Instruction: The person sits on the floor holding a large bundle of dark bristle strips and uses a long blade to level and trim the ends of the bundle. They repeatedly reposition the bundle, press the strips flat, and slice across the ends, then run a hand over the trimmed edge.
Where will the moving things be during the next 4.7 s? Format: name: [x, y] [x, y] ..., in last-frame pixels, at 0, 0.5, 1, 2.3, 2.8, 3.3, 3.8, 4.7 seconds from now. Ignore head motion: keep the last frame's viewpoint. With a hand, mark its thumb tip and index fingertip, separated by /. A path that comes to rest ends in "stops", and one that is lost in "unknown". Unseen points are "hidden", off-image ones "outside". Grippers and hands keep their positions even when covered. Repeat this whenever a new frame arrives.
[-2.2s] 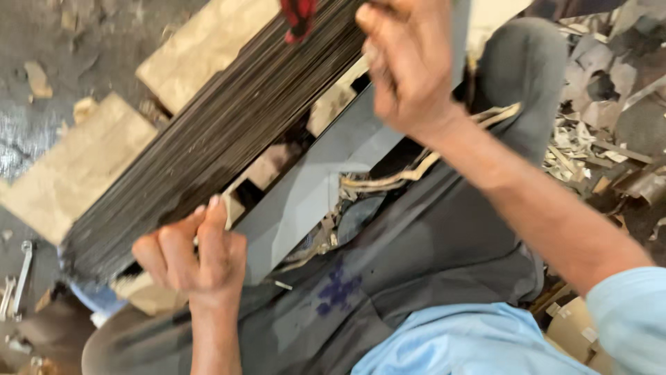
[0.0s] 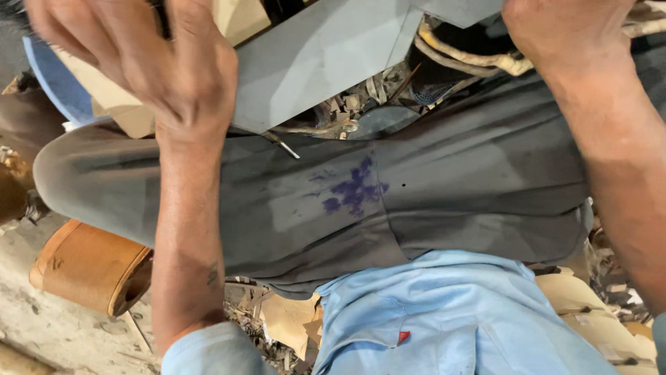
thin grey steel strip: hidden outside outside outside [376, 30] outside outside [221, 0]
left hand: [171, 5]/outside outside [340, 40]/outside [388, 50]/outside [290, 62]/[288, 49] outside/[72, 3] [100, 1]/[62, 8] [69, 34]/[51, 30]

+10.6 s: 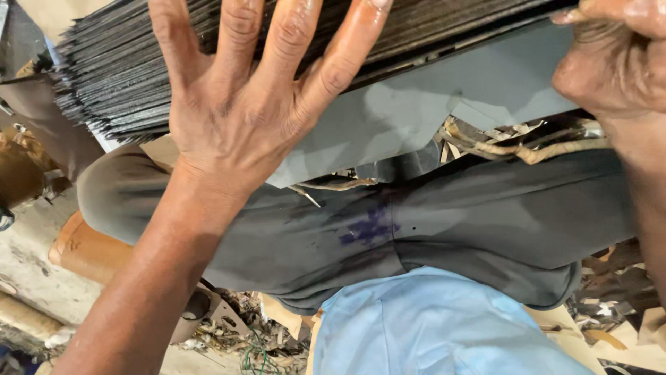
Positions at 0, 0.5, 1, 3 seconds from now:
thin grey steel strip: [453, 83] [453, 83] [457, 95] [347, 98]
left hand: [288, 70]/[339, 27] [288, 48]/[333, 18] [432, 134]/[431, 83] [88, 139]/[76, 140]

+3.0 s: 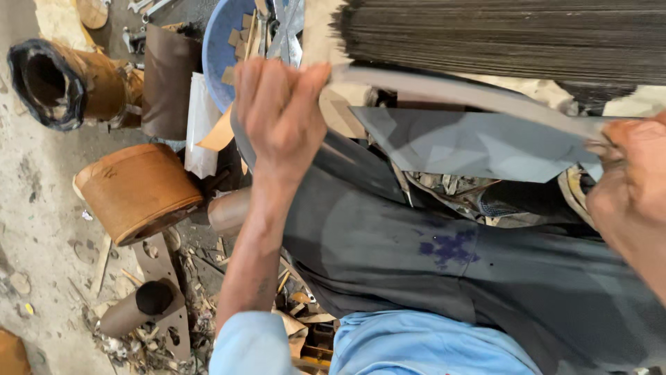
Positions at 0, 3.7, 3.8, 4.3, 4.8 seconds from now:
thin grey steel strip: hidden [595, 155] [595, 155] [588, 156] [603, 174]
left hand: [315, 70]/[326, 62] [536, 121]/[567, 110] [543, 172]/[575, 145] [538, 192]/[567, 135] [521, 206]/[569, 119]

